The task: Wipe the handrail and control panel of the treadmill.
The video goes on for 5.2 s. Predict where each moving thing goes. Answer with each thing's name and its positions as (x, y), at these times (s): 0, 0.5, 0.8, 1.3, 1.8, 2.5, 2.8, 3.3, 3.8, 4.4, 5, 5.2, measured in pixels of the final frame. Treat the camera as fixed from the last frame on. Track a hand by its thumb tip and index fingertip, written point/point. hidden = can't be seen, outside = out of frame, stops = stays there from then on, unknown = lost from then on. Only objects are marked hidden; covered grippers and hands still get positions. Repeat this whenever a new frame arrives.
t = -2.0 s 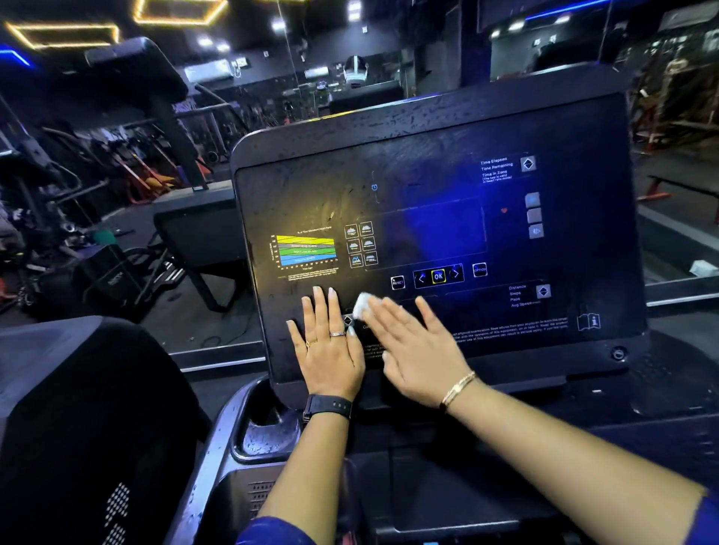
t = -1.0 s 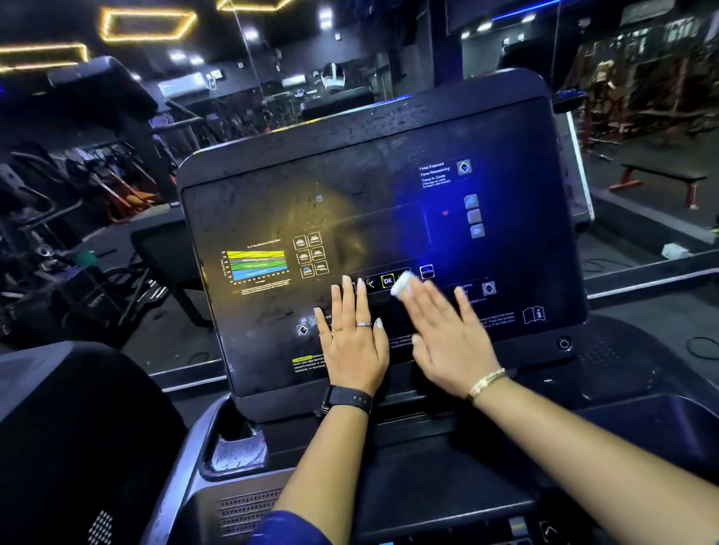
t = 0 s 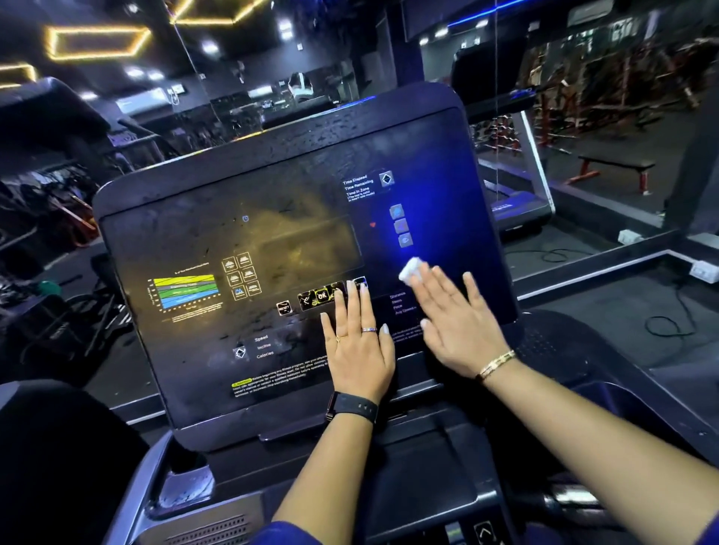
small white cleaning wipe: (411, 270) (443, 264) (475, 304) (480, 287) (446, 319) (473, 287) (390, 310) (381, 303) (395, 305) (342, 315) (287, 327) (240, 351)
left hand: (380, 325)/(354, 288) (408, 329)/(390, 289) (409, 335)/(393, 293) (406, 339)/(393, 297) (402, 343)/(390, 301) (394, 343)/(381, 301) (362, 351)/(349, 310) (321, 368)/(312, 327) (279, 384)/(270, 344) (252, 389)/(243, 349) (227, 388)/(215, 350) (222, 389)/(210, 352)
right hand: (429, 320)/(420, 275) (461, 312)/(455, 268) (487, 336)/(478, 308) (491, 303)/(482, 285) (470, 338)/(444, 321) (483, 301)/(481, 288) (403, 329)/(391, 309) (389, 330)/(375, 309) (410, 331)/(398, 312) (354, 332)/(342, 317) (300, 346)/(286, 322) (252, 372)/(238, 351)

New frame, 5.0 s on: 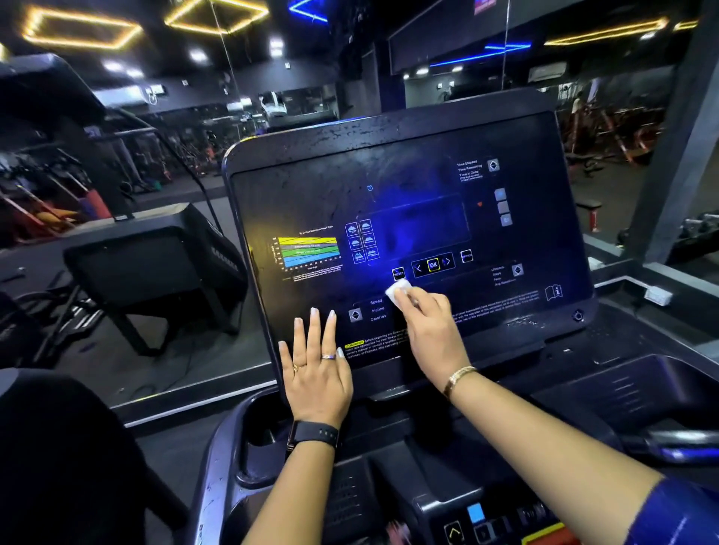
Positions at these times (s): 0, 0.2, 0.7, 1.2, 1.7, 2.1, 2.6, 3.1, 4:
small white cleaning wipe: (398, 292) (353, 313) (325, 333) (302, 318) (274, 318) (323, 382) (342, 383) (457, 340) (434, 363)
left hand: (334, 350)/(322, 314) (330, 352)/(318, 315) (311, 360)/(294, 324) (295, 372)/(274, 336) (278, 380)/(258, 346) (291, 377)/(266, 346) (319, 369)/(299, 332) (358, 364)/(348, 321) (383, 363)/(383, 319)
right hand: (412, 310)/(396, 287) (366, 333)/(349, 314) (340, 351)/(325, 335) (310, 335)/(299, 327) (289, 341)/(274, 322) (349, 386)/(331, 377) (361, 398)/(348, 395) (463, 353)/(452, 343) (456, 363)/(437, 362)

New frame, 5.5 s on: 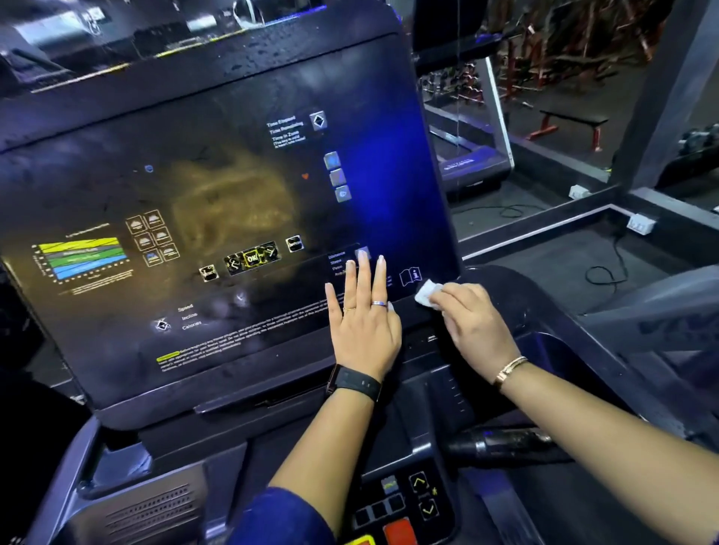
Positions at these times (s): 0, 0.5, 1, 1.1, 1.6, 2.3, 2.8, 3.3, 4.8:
small white cleaning wipe: (427, 294) (462, 270) (457, 239) (462, 260) (451, 227) (435, 177) (426, 144) (418, 90) (446, 207)
left hand: (385, 306)/(374, 258) (414, 264)/(406, 220) (426, 228)/(426, 187) (425, 222)/(426, 181) (411, 184)/(406, 140) (402, 132)/(396, 82) (401, 97)/(387, 38) (398, 96)/(381, 37) (422, 198)/(413, 154)
right hand: (448, 303)/(430, 291) (470, 278)/(460, 266) (451, 261)/(449, 230) (451, 276)/(454, 239) (440, 247)/(450, 212) (425, 195)/(432, 176) (414, 153)/(417, 131) (411, 104)/(420, 77) (440, 261)/(450, 205)

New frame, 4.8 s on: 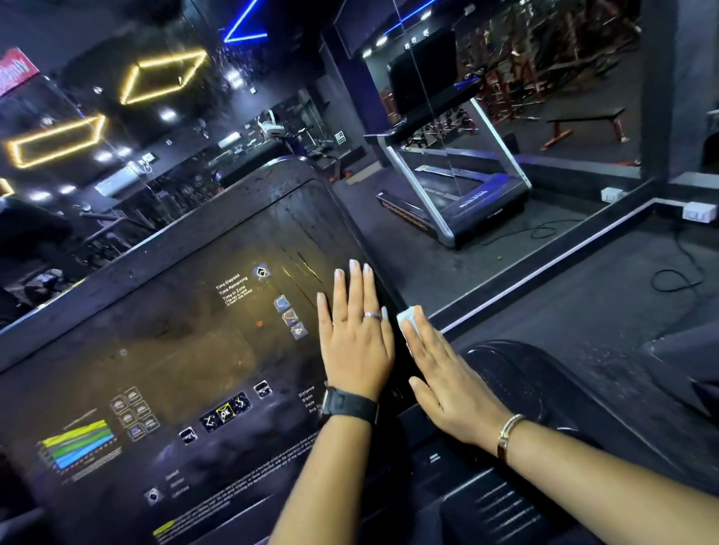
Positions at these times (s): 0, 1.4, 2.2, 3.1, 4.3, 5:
small white cleaning wipe: (406, 319) outside outside outside hidden outside
left hand: (380, 313)/(362, 272) outside/(452, 543) outside/(446, 543) stops
right hand: (414, 378)/(407, 318) outside outside outside outside outside

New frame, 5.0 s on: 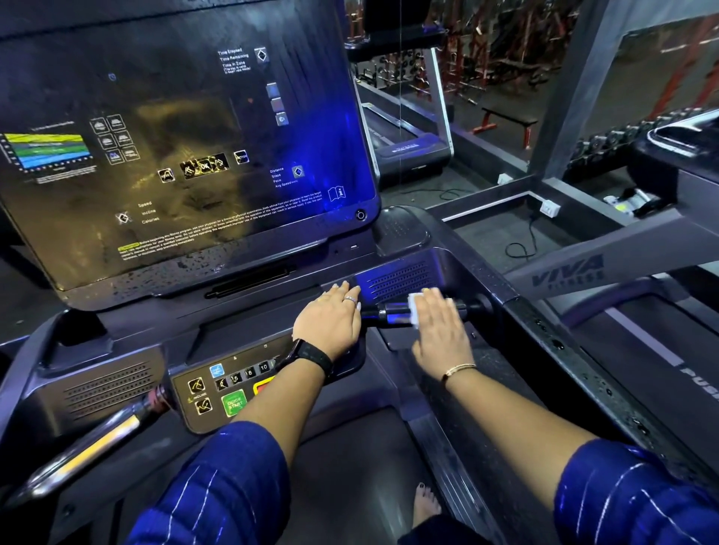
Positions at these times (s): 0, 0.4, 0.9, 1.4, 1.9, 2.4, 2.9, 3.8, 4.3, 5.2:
small white cleaning wipe: (413, 309) (373, 310) (450, 301) (461, 313) (431, 328) (424, 330) (448, 301) hidden hidden (385, 250)
left hand: (355, 303)/(353, 282) (354, 304)/(351, 287) (356, 306)/(351, 292) (356, 305)/(354, 284) (356, 303)/(355, 282) (355, 303)/(354, 281) (354, 304)/(354, 282) (354, 305)/(353, 284) (355, 304)/(354, 283) (381, 285)/(382, 251)
right hand: (430, 353)/(426, 299) (383, 342)/(378, 316) (454, 343)/(457, 309) (465, 339)/(462, 304) (435, 308)/(434, 307) (432, 308)/(430, 308) (455, 319)/(451, 290) (432, 323)/(430, 308) (396, 322)/(391, 307) (401, 275)/(383, 250)

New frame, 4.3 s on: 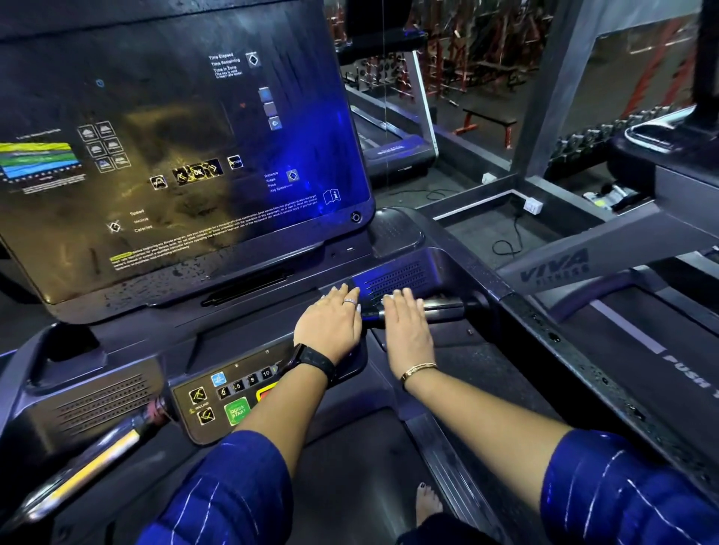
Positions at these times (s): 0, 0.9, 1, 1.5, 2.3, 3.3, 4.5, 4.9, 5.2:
small white cleaning wipe: hidden (381, 251) (389, 246) (380, 235) hidden (432, 237) (442, 245) (431, 257) (424, 261)
left hand: (355, 305)/(352, 285) (379, 286)/(378, 252) (385, 283)/(386, 249) (398, 273)/(394, 240) (401, 270)/(397, 237) (411, 227)/(397, 218) stops
right hand: (396, 322)/(390, 307) (398, 275)/(379, 251) (398, 274)/(387, 249) (399, 247)/(383, 230) (372, 225)/(356, 214) (441, 242)/(428, 227) (436, 269)/(442, 226) (439, 287)/(433, 246) (442, 271)/(421, 252)

